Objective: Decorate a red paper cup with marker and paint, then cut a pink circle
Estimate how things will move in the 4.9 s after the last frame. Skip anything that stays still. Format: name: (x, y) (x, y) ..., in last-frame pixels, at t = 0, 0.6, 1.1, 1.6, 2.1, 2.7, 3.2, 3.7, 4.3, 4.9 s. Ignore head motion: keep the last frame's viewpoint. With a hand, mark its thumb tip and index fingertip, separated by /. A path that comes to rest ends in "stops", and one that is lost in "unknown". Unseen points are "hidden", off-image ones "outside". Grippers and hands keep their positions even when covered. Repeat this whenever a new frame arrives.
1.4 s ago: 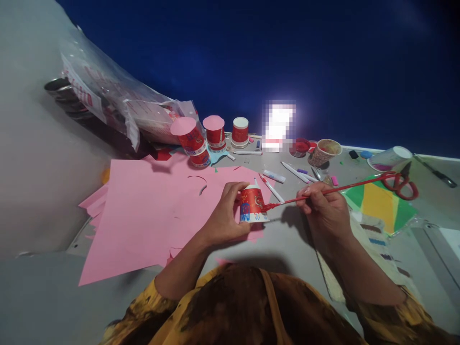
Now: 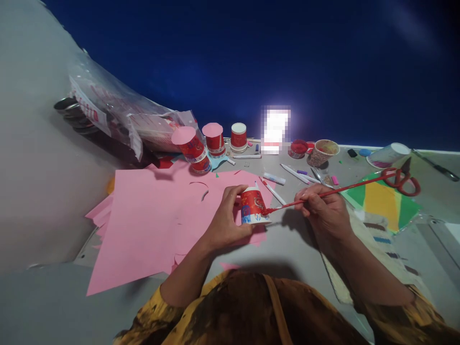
long red paintbrush: (329, 193) (331, 194) (331, 196) (336, 196) (339, 187) (335, 189) (334, 192) stops
left hand: (252, 225)/(251, 190) (259, 226)/(251, 191) (269, 230)/(253, 192) (268, 230)/(253, 193) (252, 224)/(247, 184) (256, 226)/(250, 186) (260, 227)/(252, 186) (259, 227)/(252, 187) (260, 229)/(254, 188) (260, 231)/(255, 190)
right hand: (306, 194)/(304, 199) (307, 195)/(304, 201) (305, 198)/(303, 203) (308, 198)/(304, 204) (325, 185)/(318, 193) (316, 189)/(311, 194) (309, 194)/(305, 198) stops

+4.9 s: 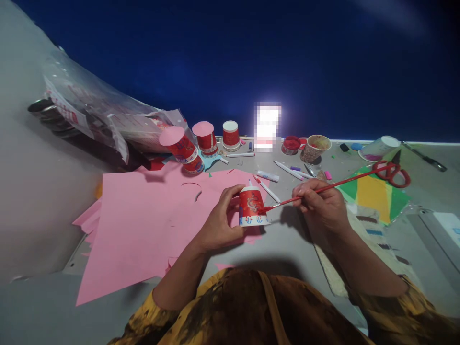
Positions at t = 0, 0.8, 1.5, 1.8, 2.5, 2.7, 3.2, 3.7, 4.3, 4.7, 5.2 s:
right hand: (301, 190)/(299, 196) (297, 195)/(296, 202) (310, 187)/(305, 193) stops

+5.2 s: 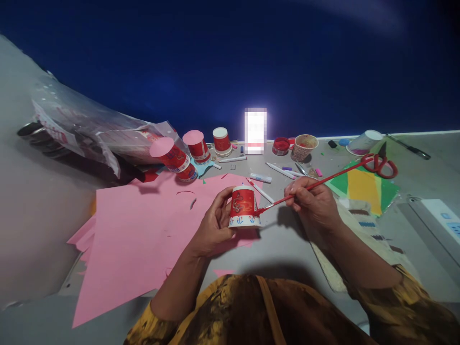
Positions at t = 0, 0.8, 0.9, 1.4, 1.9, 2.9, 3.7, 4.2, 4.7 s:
red and white paper cup: (244, 206) (242, 204) (242, 205) (242, 204) (242, 205) (241, 204) (251, 216) (238, 207) (237, 197)
long red paintbrush: (313, 186) (316, 184) (316, 184) (316, 184) (317, 183) (321, 211) (272, 216) (337, 208) (318, 178)
left hand: (243, 234)/(236, 189) (243, 232)/(232, 188) (244, 232)/(232, 189) (242, 233)/(234, 189) (242, 233)/(233, 189) (246, 234)/(232, 187) (252, 242)/(242, 192) (248, 225)/(233, 192) (246, 213)/(233, 180)
right hand: (294, 188)/(291, 195) (297, 185)/(294, 193) (297, 186)/(293, 193) (297, 187)/(294, 194) (299, 185)/(295, 193) (291, 211)/(280, 176) (257, 244)/(251, 192) (295, 191)/(282, 182) (304, 172)/(295, 177)

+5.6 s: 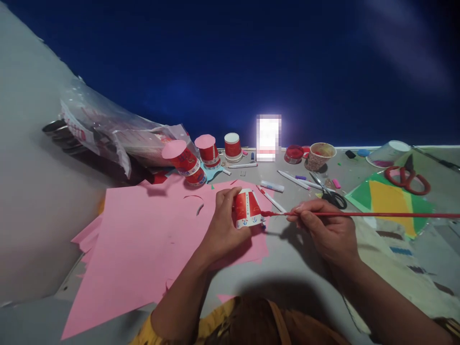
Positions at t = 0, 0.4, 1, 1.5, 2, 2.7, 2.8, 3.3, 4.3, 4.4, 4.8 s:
left hand: (257, 225)/(244, 190) (256, 231)/(248, 192) (261, 231)/(247, 192) (262, 231)/(248, 193) (263, 232)/(248, 193) (262, 233)/(248, 194) (263, 233)/(248, 194) (262, 234)/(249, 195) stops
right hand: (297, 212)/(295, 214) (293, 216)/(290, 221) (292, 216)/(288, 220) (292, 216)/(288, 221) (291, 218)/(288, 222) (295, 215)/(293, 218) (293, 216)/(292, 220) (293, 216)/(290, 221) (291, 220)/(288, 226) stops

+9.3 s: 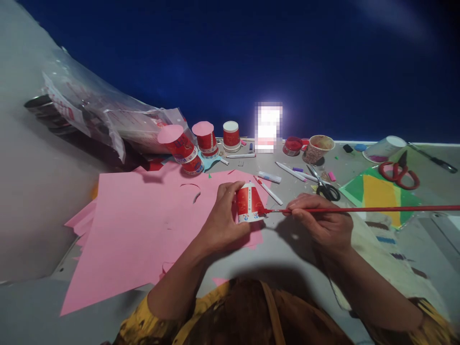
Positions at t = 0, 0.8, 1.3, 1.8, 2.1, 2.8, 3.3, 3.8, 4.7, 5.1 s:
long red paintbrush: (362, 209) (359, 196) (362, 197) (360, 196) (361, 196) (358, 187) (360, 190) (359, 190) (364, 190) (364, 191)
left hand: (258, 223)/(248, 185) (255, 224)/(249, 187) (259, 224)/(250, 187) (259, 225)/(250, 188) (260, 226)/(251, 188) (248, 220)/(244, 183) (251, 222)/(246, 186) (255, 221)/(247, 186) stops
right hand: (291, 209)/(289, 215) (292, 200)/(291, 209) (293, 199)/(293, 208) (290, 201)/(291, 209) (290, 203)/(291, 211) (315, 185)/(311, 194) (299, 194)/(298, 202) (299, 195)/(296, 204) (302, 194)/(301, 201) (299, 199)/(297, 207)

